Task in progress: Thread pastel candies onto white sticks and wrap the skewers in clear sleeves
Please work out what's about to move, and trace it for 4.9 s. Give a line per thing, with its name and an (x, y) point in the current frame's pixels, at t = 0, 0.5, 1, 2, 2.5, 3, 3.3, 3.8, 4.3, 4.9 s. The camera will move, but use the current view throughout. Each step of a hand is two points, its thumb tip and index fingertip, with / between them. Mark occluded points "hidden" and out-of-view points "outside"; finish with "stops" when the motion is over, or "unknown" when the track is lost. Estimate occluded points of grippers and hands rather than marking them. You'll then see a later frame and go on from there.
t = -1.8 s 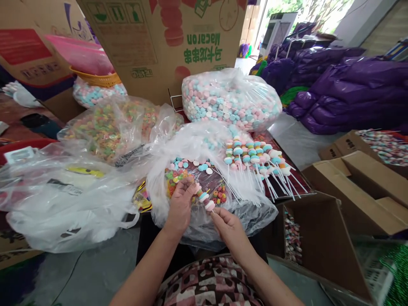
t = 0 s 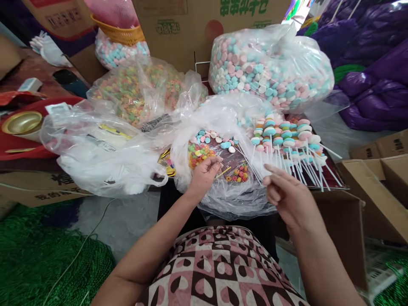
white skewer stick: hidden (250, 166) (253, 171) (237, 174) (284, 196) (274, 205) (272, 206) (259, 204) (251, 207) (251, 207)
blue and white macaron candy: hidden hidden hidden hidden hidden hidden (231, 143) (232, 156) (236, 170) (239, 178)
left hand: (223, 163)/(222, 160) (222, 166)/(225, 164) (226, 166)/(230, 163) (224, 157)/(219, 156) (225, 148)/(228, 147) (224, 144)/(223, 144) (232, 149)/(230, 147) (235, 157)/(234, 154) (240, 168)/(236, 165) (242, 179)/(242, 176)
right hand: (270, 172)/(264, 166) (255, 177)/(256, 178) (259, 185)/(257, 187) (259, 189)/(256, 183) (305, 166)/(296, 169) (279, 176)/(270, 177) (275, 178)/(266, 178) (251, 184)/(245, 176) (240, 186)/(232, 183) (240, 186)/(236, 195)

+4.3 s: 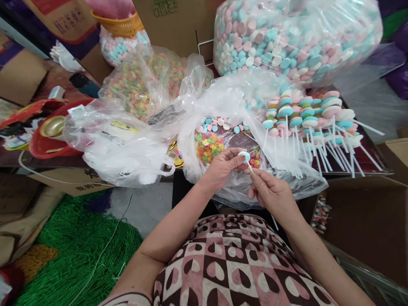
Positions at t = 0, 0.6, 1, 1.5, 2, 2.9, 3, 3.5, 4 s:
white skewer stick: (262, 195) (262, 195) (253, 177) (268, 176) (265, 176) (252, 175) (253, 174) (258, 171) (273, 165)
blue and white macaron candy: (244, 157) (248, 165) (236, 154) (264, 163) (262, 164) (249, 167) (250, 166) (256, 166) (272, 156)
yellow gummy ring: hidden hidden hidden hidden hidden (245, 158) (249, 161) (255, 159) (272, 151)
left hand: (248, 155)/(245, 152) (252, 166)/(252, 163) (240, 155)/(237, 150) (233, 149)/(236, 144) (224, 152)/(224, 152) (247, 158)/(244, 157) (250, 160)/(249, 161) (212, 128)/(211, 123) (245, 146)/(241, 146)
right hand: (250, 174)/(241, 170) (250, 174)/(246, 183) (251, 177)/(245, 183) (263, 168)/(258, 175) (263, 170)/(255, 174) (250, 174)/(243, 179) (250, 172)/(245, 178) (257, 171)/(250, 177) (261, 165)/(257, 171)

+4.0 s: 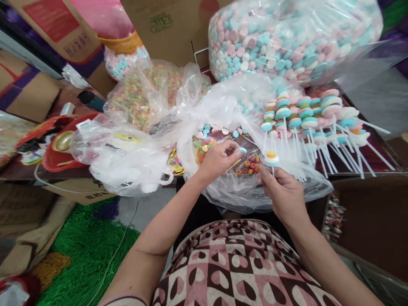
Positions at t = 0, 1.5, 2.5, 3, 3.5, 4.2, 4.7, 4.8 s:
white skewer stick: (273, 170) (272, 172) (255, 188) (257, 185) (256, 179) (266, 176) (271, 174) (273, 174)
blue and white macaron candy: (272, 161) (271, 162) (251, 181) (254, 178) (252, 172) (262, 169) (267, 167) (269, 168)
yellow gummy ring: (271, 155) (271, 155) (248, 175) (250, 172) (249, 168) (260, 163) (265, 161) (267, 161)
pink and blue macaron candy: (242, 150) (245, 160) (239, 159) (248, 165) (246, 164) (257, 156) (262, 154) (264, 155)
left hand: (243, 151)/(240, 151) (249, 157)/(246, 157) (241, 160)/(242, 157) (248, 166)/(253, 164) (247, 165)/(251, 161) (230, 163)/(228, 166) (238, 168)/(238, 171) (240, 169)/(241, 169)
right hand: (260, 170)/(257, 176) (266, 171)/(257, 171) (252, 189)/(244, 195) (252, 184)/(245, 191) (254, 179)/(251, 184) (263, 178)/(260, 183) (268, 176)/(264, 179) (270, 175)/(266, 179)

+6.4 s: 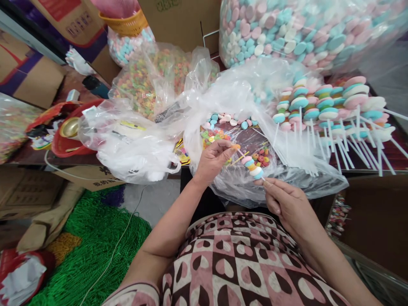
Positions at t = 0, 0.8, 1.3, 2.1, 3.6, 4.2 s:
white skewer stick: (261, 178) (260, 178) (258, 177) (256, 178) (270, 152) (275, 155)
blue and white macaron candy: (256, 173) (255, 173) (253, 172) (254, 172) (269, 144) (273, 147)
yellow gummy ring: (252, 167) (251, 167) (250, 166) (252, 166) (268, 138) (273, 141)
pink and blue macaron candy: (248, 162) (248, 161) (246, 161) (250, 161) (267, 130) (274, 132)
orange gummy ring: (237, 147) (242, 151) (241, 153) (248, 155) (267, 122) (275, 123)
left hand: (235, 148)/(232, 148) (241, 156)/(239, 153) (238, 146)/(232, 147) (248, 158)/(250, 157) (254, 155)/(250, 152) (255, 158)/(252, 145)
right hand: (263, 181)/(255, 184) (262, 181)/(254, 185) (258, 180)/(251, 182) (256, 179)/(248, 183) (261, 155)/(260, 155) (263, 160)/(262, 161)

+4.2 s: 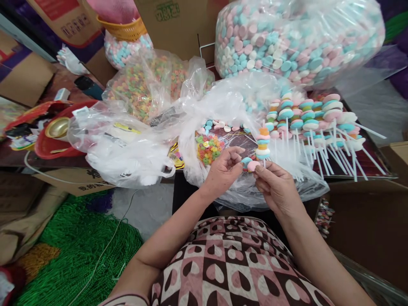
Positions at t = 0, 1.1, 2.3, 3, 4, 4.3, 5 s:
white skewer stick: (264, 162) (260, 169) (251, 181) (245, 177) (293, 135) (309, 125) (299, 124)
blue and white macaron candy: (263, 154) (257, 163) (247, 177) (242, 174) (292, 129) (309, 114) (298, 115)
yellow gummy ring: (263, 148) (253, 156) (242, 172) (238, 169) hidden hidden hidden
pink and blue macaron candy: (263, 140) (250, 149) (238, 166) (234, 163) hidden hidden hidden
orange gummy ring: (264, 132) (247, 142) (234, 161) (231, 159) hidden hidden hidden
pink and blue macaron candy: (251, 165) (227, 152) (224, 153) (226, 154) hidden hidden hidden
left hand: (246, 164)/(243, 152) (233, 150)/(228, 151) (228, 152)/(225, 151) (228, 155)/(228, 152) (224, 154)/(223, 143) (226, 158)/(229, 152) (243, 161)/(248, 159)
right hand: (253, 166)/(253, 166) (258, 173)/(248, 173) (253, 186)/(244, 189) (247, 182)/(241, 187) (291, 141)/(284, 138) (312, 135)/(318, 135) (303, 164)/(307, 155)

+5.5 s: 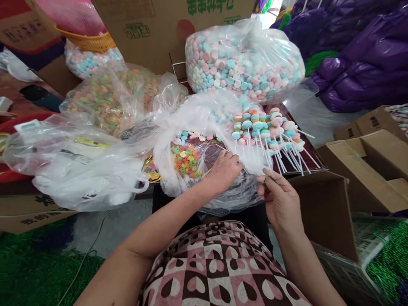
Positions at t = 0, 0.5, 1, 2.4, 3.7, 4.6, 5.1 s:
white skewer stick: hidden (244, 170) (220, 168) (235, 175) (232, 170) (229, 178) (220, 184)
white macaron candy: hidden hidden hidden hidden (218, 172) (205, 166) (208, 167)
left hand: (238, 168)/(238, 168) (242, 175)/(245, 175) (217, 172)/(217, 168) unknown
right hand: (264, 176)/(264, 170) (250, 176)/(248, 169) (220, 168)/(215, 163) (233, 182)/(228, 179) (216, 171)/(219, 169) (225, 184)/(217, 175) (218, 191)/(210, 189)

